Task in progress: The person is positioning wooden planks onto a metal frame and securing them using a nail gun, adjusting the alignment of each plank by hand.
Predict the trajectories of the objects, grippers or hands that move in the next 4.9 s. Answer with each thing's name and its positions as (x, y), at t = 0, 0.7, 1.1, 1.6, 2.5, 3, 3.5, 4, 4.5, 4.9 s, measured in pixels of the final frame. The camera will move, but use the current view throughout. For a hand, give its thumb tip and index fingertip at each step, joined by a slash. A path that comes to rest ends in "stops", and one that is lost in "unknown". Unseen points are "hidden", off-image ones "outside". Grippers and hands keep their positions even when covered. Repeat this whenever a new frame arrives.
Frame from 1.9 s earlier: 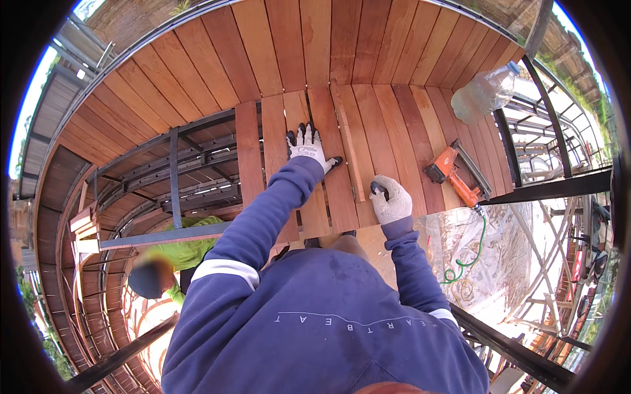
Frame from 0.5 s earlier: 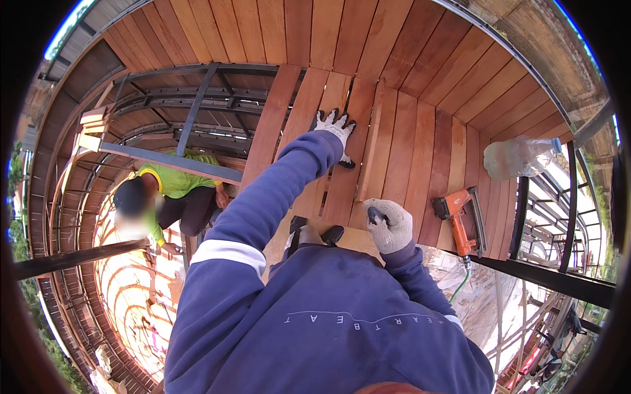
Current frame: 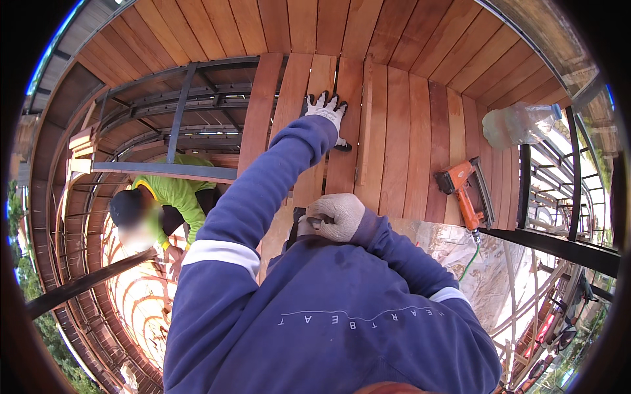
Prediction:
orange pneumatic nail gun: (461, 185) (461, 185) (464, 184) (464, 177) (352, 215) (348, 209) (368, 218) (371, 214) (374, 214) (391, 220)
right hand: (318, 226)/(315, 216) (345, 217)/(341, 195) (458, 216)/(473, 191) (465, 204)/(477, 182) (345, 250)/(351, 236) (341, 241)/(348, 228) (360, 248)/(368, 237) (365, 242)/(369, 238) (368, 243)/(374, 236) (379, 251)/(387, 238)

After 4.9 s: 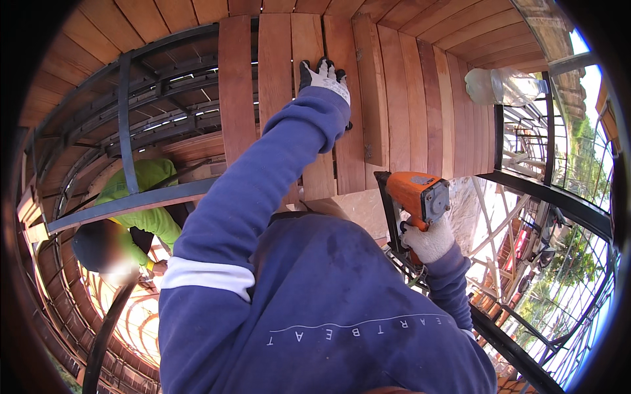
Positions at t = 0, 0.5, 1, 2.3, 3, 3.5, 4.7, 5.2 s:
orange pneumatic nail gun: (415, 199) (459, 183) (472, 147) (393, 34) (420, 10) (484, 116) (461, 155) (482, 153)
left hand: (324, 107)/(331, 69) (345, 125)/(337, 72) (343, 116)/(332, 70) (361, 91)/(343, 65) (364, 95)/(346, 68) (353, 97)/(333, 68) (355, 72)/(335, 58) (371, 110)/(354, 97)
right hand: (407, 228)/(408, 212) (445, 211)/(450, 189) (467, 175)/(465, 160) (423, 27)/(404, 15) (435, 38)/(427, 24) (468, 135)/(466, 128) (451, 175)/(451, 165) (465, 176)/(466, 163)

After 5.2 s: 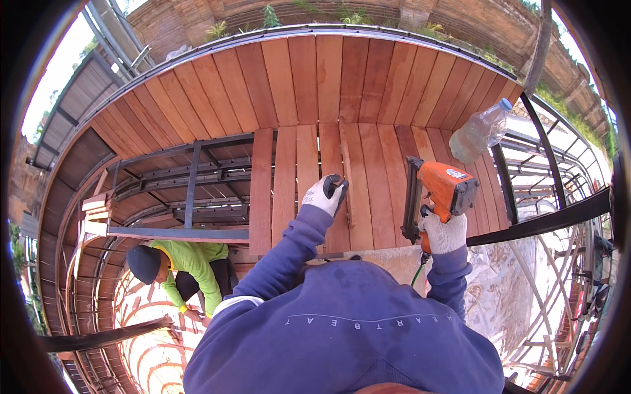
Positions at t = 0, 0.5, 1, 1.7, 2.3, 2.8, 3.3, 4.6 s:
orange pneumatic nail gun: (441, 192) (427, 212) (446, 219) (444, 198) (379, 139) (354, 138) (353, 122) (354, 114)
short wooden board: (347, 173) (348, 172) (391, 183) (390, 190) stops
left hand: (347, 186)/(339, 180) (358, 174)/(339, 155) (387, 181)/(378, 171) (331, 173)/(324, 149) (329, 186)/(326, 152) (335, 187)/(332, 152) (337, 181)/(337, 150) (341, 174)/(338, 147)
right hand: (428, 218)/(428, 208) (416, 234)/(418, 227) (433, 244)/(435, 231) (441, 222)/(442, 215) (397, 145)/(383, 127) (373, 136)/(356, 123) (367, 130)/(359, 119) (367, 125)/(365, 118)

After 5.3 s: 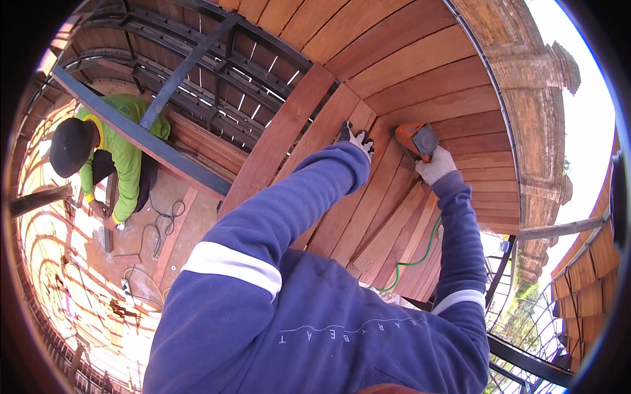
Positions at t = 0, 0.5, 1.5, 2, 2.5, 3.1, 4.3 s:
orange pneumatic nail gun: (417, 141) (413, 137) (418, 145) (449, 275) (374, 358) (350, 378) (394, 374)
left hand: (358, 174)/(372, 149) (359, 173)/(373, 151) (352, 183)/(372, 150) (336, 178)/(358, 140) (345, 163)/(363, 140) (331, 357)/(351, 346) (390, 314)/(389, 308)
right hand: (420, 162)/(423, 154) (415, 158)/(418, 149) (419, 166)/(423, 157) (433, 284)/(439, 275) (361, 360)/(370, 359) (348, 382)/(351, 382) (393, 370)/(394, 371)

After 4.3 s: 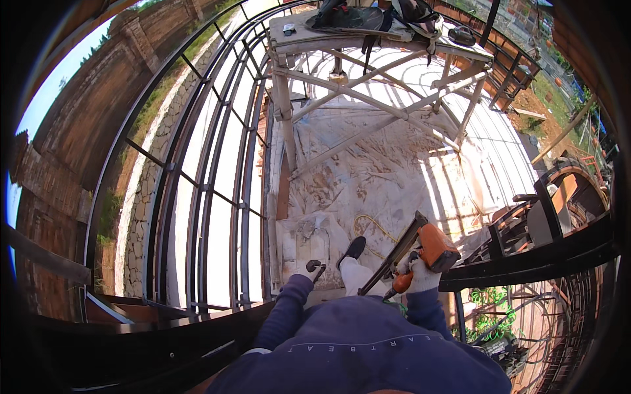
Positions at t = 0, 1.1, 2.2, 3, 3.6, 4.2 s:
orange pneumatic nail gun: (422, 252) (420, 169) (396, 170) (390, 173) (392, 198) (404, 199)
left hand: (323, 267)/(317, 265) (288, 43)/(275, 42) (324, 40)/(315, 37) (376, 46)/(370, 40) (285, 45)/(277, 45) (276, 49)/(273, 47)
right hand: (413, 261)/(415, 257) (410, 173)/(409, 179) (386, 169)/(402, 172) (382, 174)/(392, 176) (400, 204)/(397, 196) (409, 207)/(406, 203)

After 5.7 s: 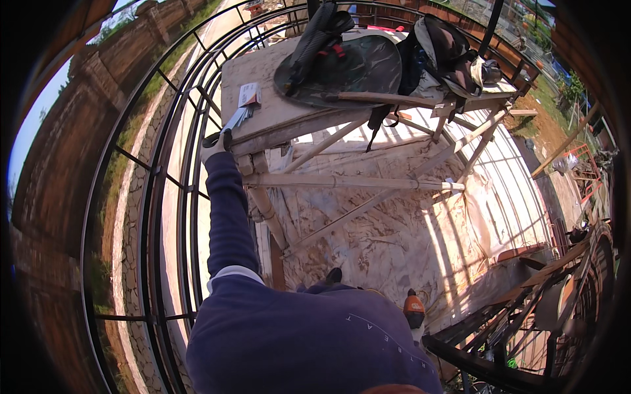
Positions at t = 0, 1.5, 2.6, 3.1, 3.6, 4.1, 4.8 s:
orange pneumatic nail gun: (413, 309) (435, 331) (455, 315) (459, 321) (459, 326) (460, 327) (459, 346)
silver strip of nails: (236, 119) (409, 300) (414, 264) (441, 290) (451, 299) (457, 301) (460, 321)
left hand: (225, 131)/(221, 133) (421, 280)/(432, 279) (429, 263)/(433, 266) (443, 289)/(446, 277) (447, 298)/(453, 288) (450, 302)/(456, 293) (435, 278)/(443, 271)
right hand: (420, 316)/(418, 311) (435, 339)/(441, 326) (434, 317)/(447, 310) (442, 324)/(454, 316) (441, 326)/(453, 319) (441, 329)/(453, 320) (460, 355)/(465, 344)

